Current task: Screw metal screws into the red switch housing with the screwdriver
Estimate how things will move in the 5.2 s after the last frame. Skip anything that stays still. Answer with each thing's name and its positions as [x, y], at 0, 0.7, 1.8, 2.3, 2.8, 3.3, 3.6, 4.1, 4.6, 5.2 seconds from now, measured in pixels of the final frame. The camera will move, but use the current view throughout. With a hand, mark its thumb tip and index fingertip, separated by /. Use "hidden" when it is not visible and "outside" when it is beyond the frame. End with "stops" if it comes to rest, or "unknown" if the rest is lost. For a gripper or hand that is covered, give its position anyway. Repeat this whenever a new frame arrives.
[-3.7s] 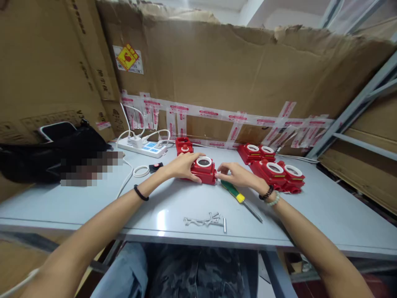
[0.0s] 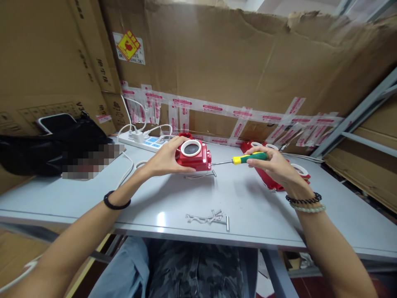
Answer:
red switch housing with white ring: [194, 156] [195, 155] [196, 157] [183, 148] [185, 151] [190, 156] [190, 156] [191, 159] stops
green and yellow screwdriver: [241, 160] [254, 161] [235, 180] [212, 169] [230, 179] [253, 209] [258, 226] [228, 226] [239, 229] [238, 226]
small metal hammer with white string: [207, 175] [207, 175] [207, 175] [198, 176] [214, 179] [233, 209] [235, 228] [207, 220] [212, 228] [213, 224]
left hand: [196, 170]/[196, 144] [197, 170]/[196, 143] [197, 173]/[197, 145] [190, 160]/[183, 139] [190, 165]/[185, 142] [192, 170]/[190, 146] [192, 171]/[190, 147] [192, 174]/[191, 150] stops
right hand: [247, 162]/[247, 155] [258, 144]/[263, 144] [214, 166]/[217, 169] [210, 173]/[209, 173] [228, 187]/[227, 186] [255, 216]/[254, 216] [258, 233]/[255, 233] [223, 229]/[225, 226] [236, 230]/[234, 231] [234, 227]/[232, 228]

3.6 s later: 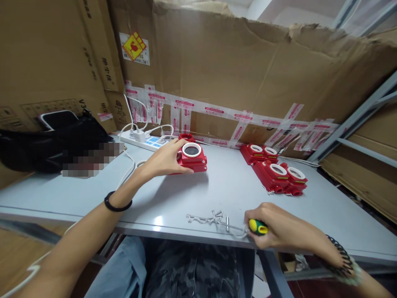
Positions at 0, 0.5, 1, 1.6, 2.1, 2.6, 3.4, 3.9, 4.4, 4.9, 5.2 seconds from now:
red switch housing with white ring: [192, 157] [193, 160] [194, 161] [193, 163] [193, 163] [199, 165] [208, 178] stops
green and yellow screwdriver: [257, 227] [228, 226] [238, 229] [238, 227] [232, 238] [244, 202] [235, 164] [233, 162] [231, 164] [228, 162] [228, 161]
small metal hammer with white string: [234, 228] [207, 220] [213, 228] [213, 224] [208, 225] [218, 223] stops
left hand: [193, 172]/[192, 148] [194, 175]/[193, 150] [194, 176]/[195, 150] [194, 177]/[195, 152] [194, 177]/[196, 152] [200, 181]/[200, 155] [209, 194]/[208, 171] stops
right hand: [257, 234]/[254, 233] [223, 229]/[226, 226] [236, 230]/[233, 231] [234, 227]/[232, 229] [220, 246]/[219, 236] [226, 200]/[227, 200] [238, 139]/[239, 148] [235, 137]/[236, 148] [231, 139]/[234, 148] [219, 142]/[229, 149] [224, 139]/[232, 150]

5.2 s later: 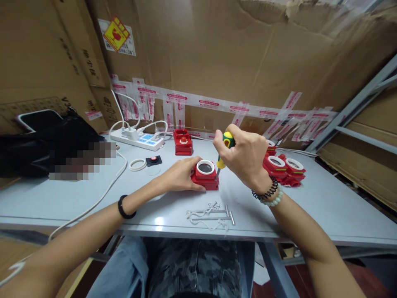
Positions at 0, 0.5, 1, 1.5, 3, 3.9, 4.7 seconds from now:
right hand: [217, 131]/[227, 144] [214, 130]/[230, 143] [215, 147]/[215, 141] [220, 146]/[220, 142] [216, 143]/[223, 138] [220, 140]/[222, 138] [217, 139]/[221, 126]

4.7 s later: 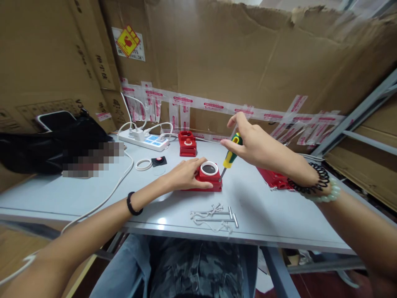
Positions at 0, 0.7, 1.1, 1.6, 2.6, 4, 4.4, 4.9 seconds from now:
green and yellow screwdriver: [230, 157] [229, 157] [226, 156] [228, 172] [229, 175] [238, 150] [232, 149] [230, 151]
right hand: [223, 142]/[227, 129] [226, 144]/[226, 137] [218, 146]/[222, 134] [220, 179]/[228, 182] [222, 180]/[225, 184] [239, 120]/[246, 134] [234, 121]/[239, 135] [233, 121]/[237, 135]

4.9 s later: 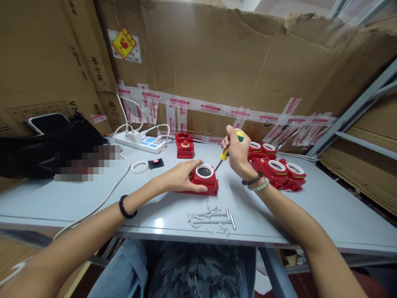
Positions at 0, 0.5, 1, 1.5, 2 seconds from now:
right hand: [229, 122]/[233, 136] [226, 125]/[229, 133] [218, 129]/[226, 135] [219, 136]/[221, 135] [219, 144]/[214, 132]

